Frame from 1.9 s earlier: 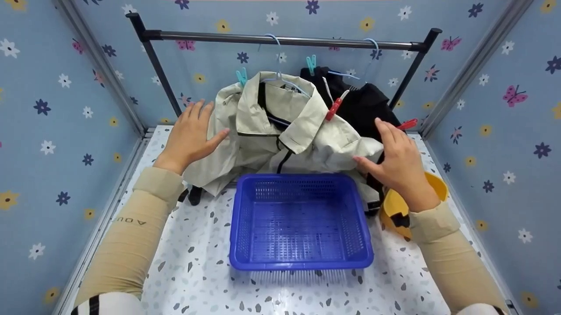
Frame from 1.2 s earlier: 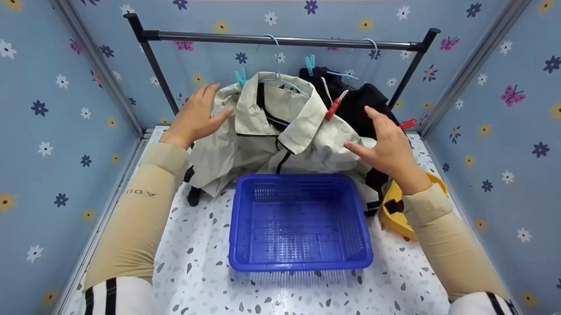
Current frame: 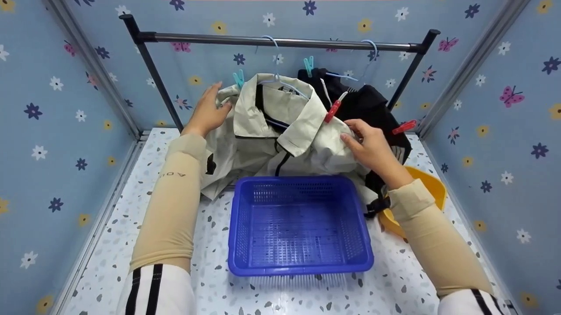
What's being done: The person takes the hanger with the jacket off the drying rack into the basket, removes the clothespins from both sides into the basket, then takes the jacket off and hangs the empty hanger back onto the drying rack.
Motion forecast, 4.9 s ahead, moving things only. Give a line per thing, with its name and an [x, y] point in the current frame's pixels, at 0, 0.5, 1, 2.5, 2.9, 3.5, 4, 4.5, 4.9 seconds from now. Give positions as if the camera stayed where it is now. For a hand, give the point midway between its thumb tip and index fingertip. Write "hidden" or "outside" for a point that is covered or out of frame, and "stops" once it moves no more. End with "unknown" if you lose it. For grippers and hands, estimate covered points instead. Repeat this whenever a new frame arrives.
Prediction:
beige jacket: [282, 147] [283, 147] [284, 148] [288, 138] [288, 137] [291, 131] [294, 136] [295, 151] [296, 163]
light blue hanger: [277, 78] [277, 78] [280, 78] [286, 58] [288, 55] [293, 40] [298, 41] [297, 77] [299, 106]
red clothespin: [332, 111] [332, 111] [339, 107] [352, 83] [356, 79] [367, 66] [376, 70] [371, 101] [368, 125]
teal clothespin: [238, 79] [238, 79] [239, 81] [237, 69] [235, 67] [231, 54] [232, 56] [238, 94] [243, 120]
left hand: [220, 89] [225, 88] [226, 90] [220, 82] [218, 80] [213, 68] [212, 73] [216, 109] [222, 135]
right hand: [336, 127] [335, 127] [339, 121] [353, 97] [357, 95] [367, 84] [374, 90] [371, 120] [369, 143]

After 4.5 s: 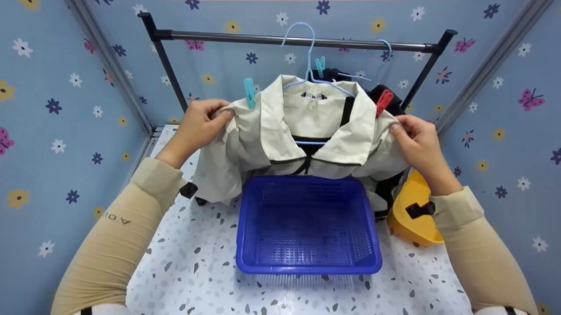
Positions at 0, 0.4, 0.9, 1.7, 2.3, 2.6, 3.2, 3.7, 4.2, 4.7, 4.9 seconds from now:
beige jacket: [305, 151] [306, 162] [304, 176] [302, 181] stops
light blue hanger: [309, 77] [310, 106] [307, 139] [304, 166] [304, 170] stops
red clothespin: [384, 102] [379, 127] [369, 158] [361, 185] [360, 190] stops
teal clothespin: [250, 93] [255, 119] [257, 149] [258, 179] stops
left hand: [228, 108] [233, 134] [236, 163] [240, 190] stops
right hand: [383, 121] [380, 145] [371, 175] [362, 200] [361, 204] [358, 201] [355, 185] stops

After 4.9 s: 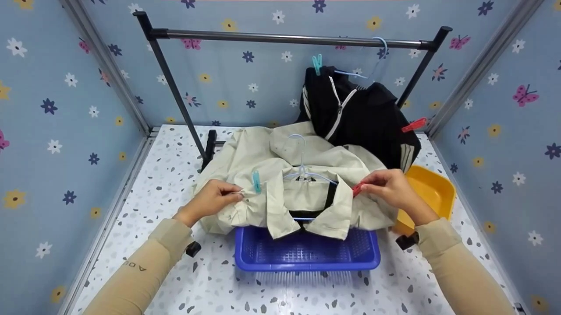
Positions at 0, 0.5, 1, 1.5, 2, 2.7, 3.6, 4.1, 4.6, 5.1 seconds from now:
red clothespin: [358, 189] [361, 183] [365, 178] [371, 172] [382, 166] [403, 160] [427, 160] [431, 166] [431, 178] [424, 184]
right hand: [354, 183] [360, 177] [363, 172] [368, 167] [381, 161] [403, 154] [426, 154] [428, 159] [424, 169] [413, 176]

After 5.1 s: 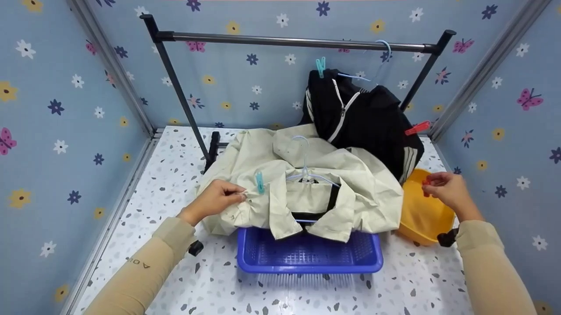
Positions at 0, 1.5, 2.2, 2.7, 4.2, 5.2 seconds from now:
red clothespin: [427, 187] [411, 204] [407, 209] stops
right hand: [416, 179] [399, 195] [398, 202] [398, 202] [426, 172] [430, 154]

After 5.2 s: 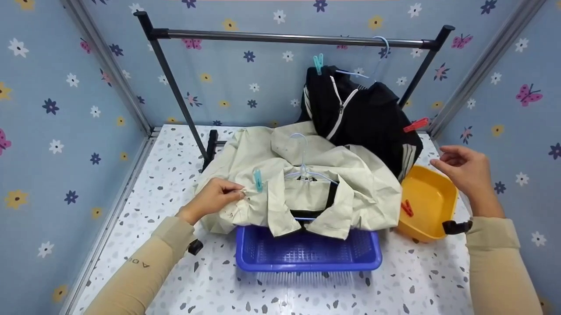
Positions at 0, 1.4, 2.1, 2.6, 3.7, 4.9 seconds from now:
right hand: [429, 151] [394, 148] [359, 154] [341, 155] [302, 161] [266, 168]

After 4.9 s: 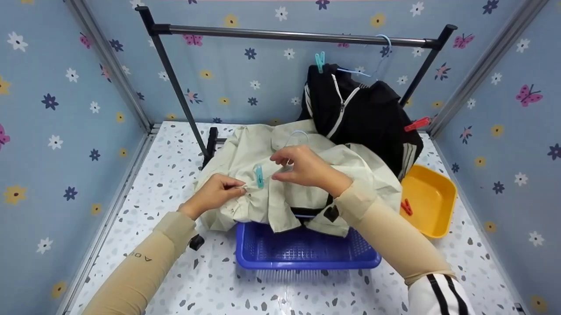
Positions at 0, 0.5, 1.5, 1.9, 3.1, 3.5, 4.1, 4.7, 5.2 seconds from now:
teal clothespin: [259, 177] [259, 177] [260, 178] [260, 178] [264, 168] [272, 160] [295, 155] [318, 153] [337, 152]
right hand: [267, 166] [257, 167] [251, 168] [251, 170] [256, 162] [262, 158] [286, 153] [308, 151] [326, 149]

